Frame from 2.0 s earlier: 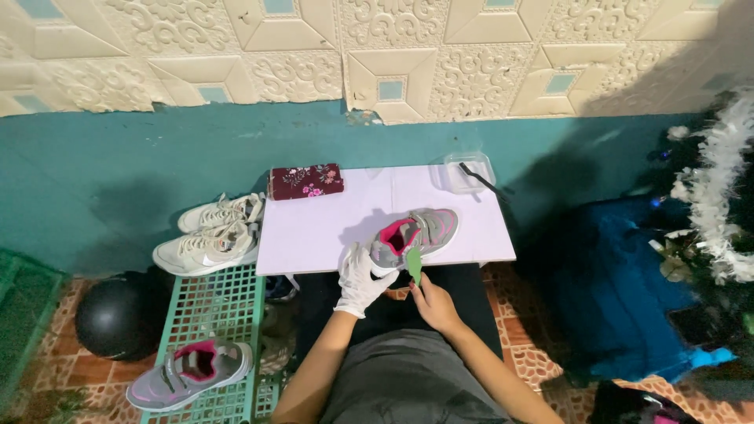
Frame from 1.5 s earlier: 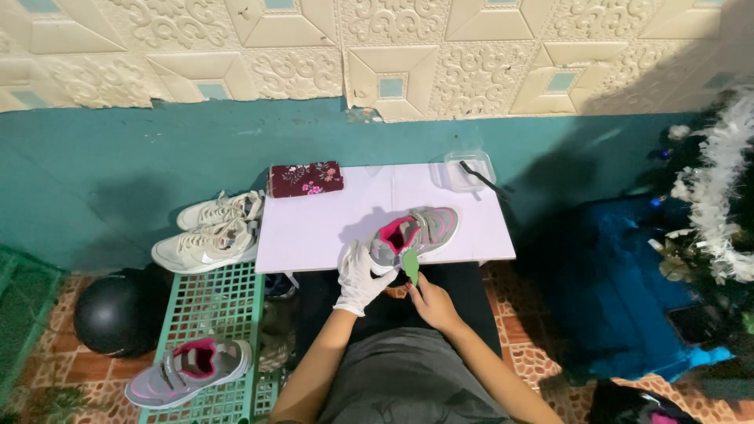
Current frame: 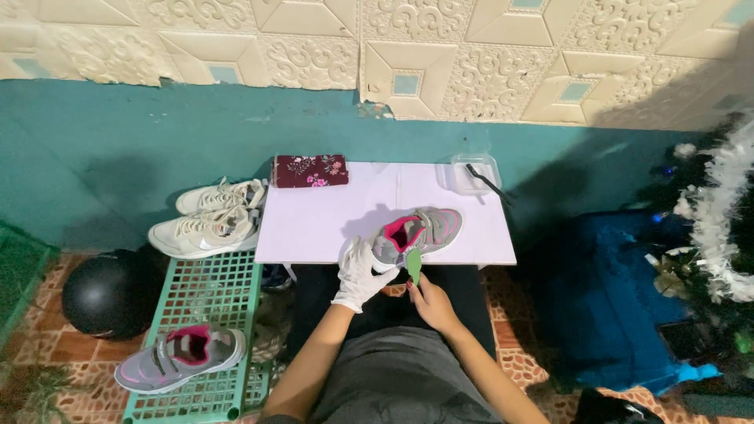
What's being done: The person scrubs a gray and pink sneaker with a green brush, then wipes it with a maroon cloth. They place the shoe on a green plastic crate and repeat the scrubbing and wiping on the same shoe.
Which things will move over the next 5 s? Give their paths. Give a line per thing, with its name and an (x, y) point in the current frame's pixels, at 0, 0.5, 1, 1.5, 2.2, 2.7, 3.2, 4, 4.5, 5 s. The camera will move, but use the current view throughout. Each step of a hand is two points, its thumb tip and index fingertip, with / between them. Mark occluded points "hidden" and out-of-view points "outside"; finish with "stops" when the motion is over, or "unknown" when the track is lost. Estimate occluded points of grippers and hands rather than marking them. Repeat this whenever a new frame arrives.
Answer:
right hand: (410, 283)/(410, 286) (415, 280)/(412, 282) (412, 282)/(410, 279) (411, 282)/(409, 283) (413, 283)/(413, 282) (412, 284)/(412, 278) (409, 286)/(412, 280) (406, 286)/(410, 279) (412, 282)/(415, 278) (413, 284)/(419, 274)

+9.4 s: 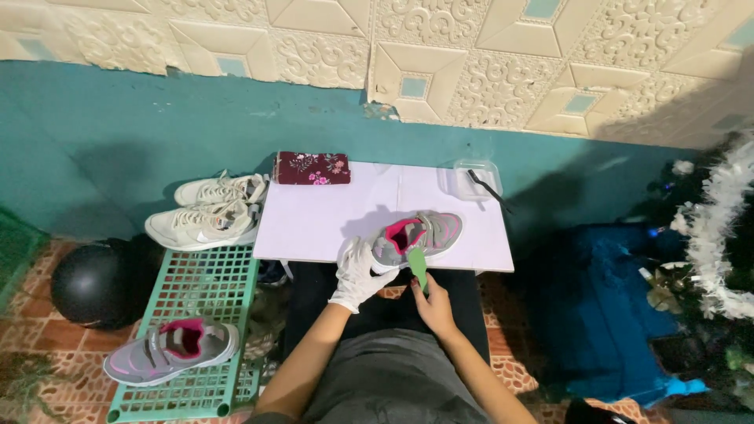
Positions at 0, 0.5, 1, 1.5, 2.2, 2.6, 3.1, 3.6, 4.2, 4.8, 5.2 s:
green brush: (418, 266) (409, 272) (415, 269) (411, 271) (413, 269) (414, 275) (400, 285) (415, 276) (429, 270) stops
right hand: (415, 284)/(415, 284) (408, 289)/(409, 289) (413, 285)/(412, 286) (409, 288)/(407, 279) (410, 282)/(410, 280) (412, 288)/(414, 283) (403, 301)/(409, 292) (412, 291)/(420, 281) (421, 285)/(424, 277) stops

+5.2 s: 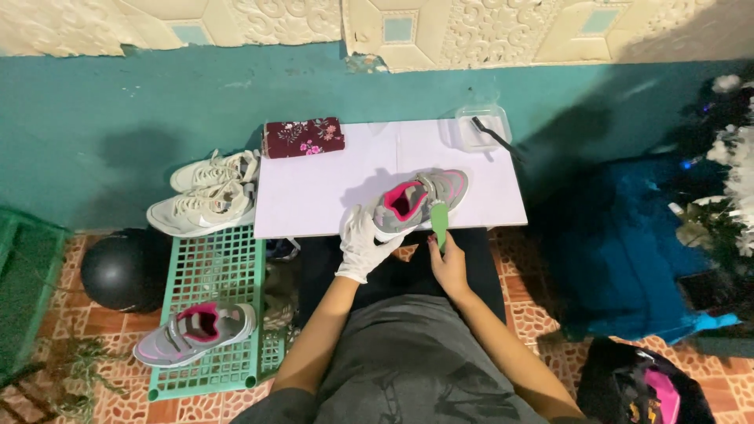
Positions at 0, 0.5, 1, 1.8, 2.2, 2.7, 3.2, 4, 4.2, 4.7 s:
green brush: (439, 224) (429, 228) (436, 225) (452, 214) (454, 214) (452, 216) (456, 213) (465, 213) (457, 213) (452, 214)
right hand: (431, 241)/(433, 234) (425, 246)/(428, 235) (428, 242)/(428, 235) (436, 235)/(436, 235) (435, 233)/(433, 235) (433, 234)/(430, 238) (436, 233)/(434, 235) (445, 230)/(439, 237) (439, 231)/(434, 240) (433, 233)/(430, 240)

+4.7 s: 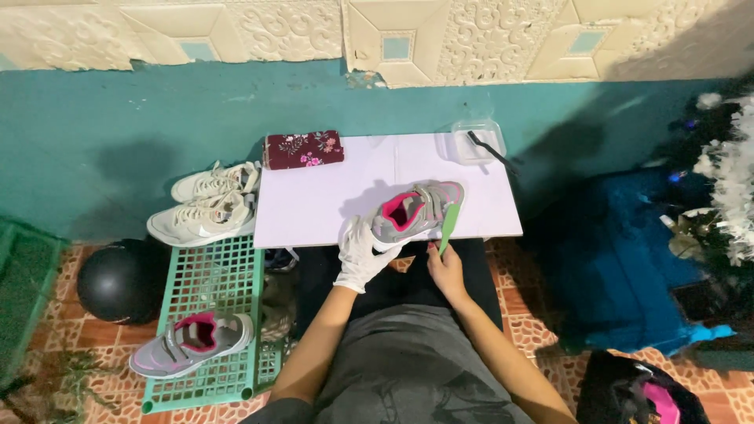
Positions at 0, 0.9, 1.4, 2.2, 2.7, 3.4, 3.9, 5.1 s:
gray and pink sneaker: (417, 211) (417, 210) (415, 210) (389, 191) (389, 191) (389, 191) (386, 187) (406, 224)
green brush: (449, 225) (453, 224) (451, 224) (473, 150) stops
maroon floral cloth: (304, 150) (304, 150) (304, 150) (304, 150) (310, 148) (452, 197) (428, 226) (410, 228)
left hand: (402, 251)/(372, 223) (402, 252)/(372, 223) (404, 250)/(375, 222) (347, 205)/(341, 194) (320, 168)/(323, 142) (390, 210)/(396, 196) (412, 216)/(360, 183) (392, 221)/(391, 228)
right hand: (430, 244)/(428, 250) (436, 242)/(431, 246) (434, 247)/(433, 243) (476, 164)/(484, 151) (473, 165)/(488, 146) (474, 176)/(474, 154) (413, 215)/(421, 196) (393, 242)/(392, 208)

